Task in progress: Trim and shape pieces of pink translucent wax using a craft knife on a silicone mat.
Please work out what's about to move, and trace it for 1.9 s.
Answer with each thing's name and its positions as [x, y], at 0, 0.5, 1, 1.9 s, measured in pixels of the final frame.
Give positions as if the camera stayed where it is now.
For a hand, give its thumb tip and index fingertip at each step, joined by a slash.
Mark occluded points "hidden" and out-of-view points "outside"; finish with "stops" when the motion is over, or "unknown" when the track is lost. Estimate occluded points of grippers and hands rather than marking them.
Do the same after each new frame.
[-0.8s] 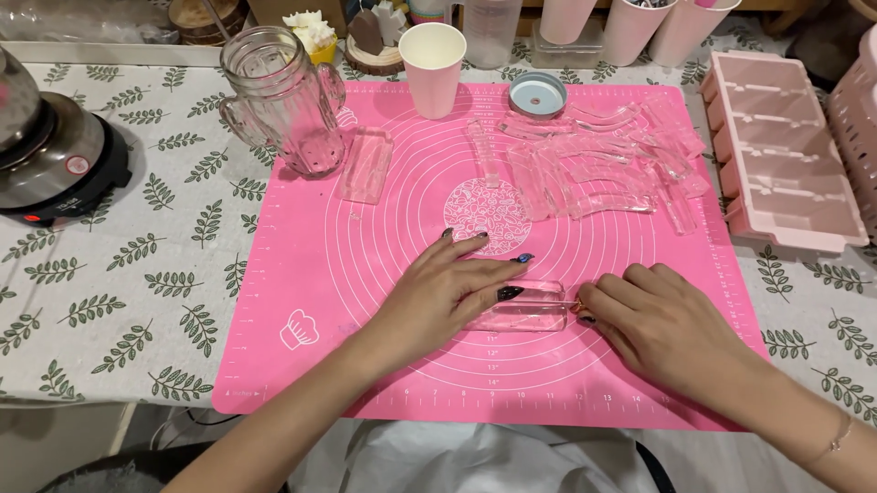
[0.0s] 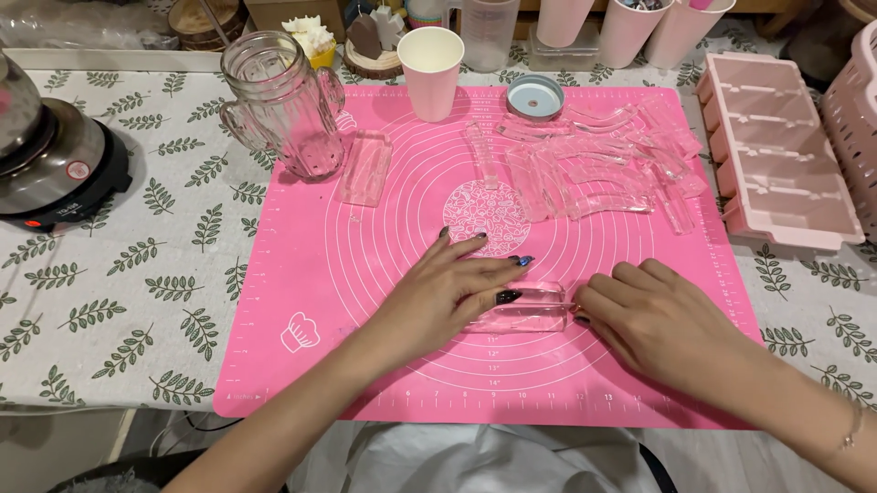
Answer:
left hand: [498, 297]/[519, 270] [497, 297]/[522, 273] [498, 299]/[521, 272] [510, 337]/[523, 250]

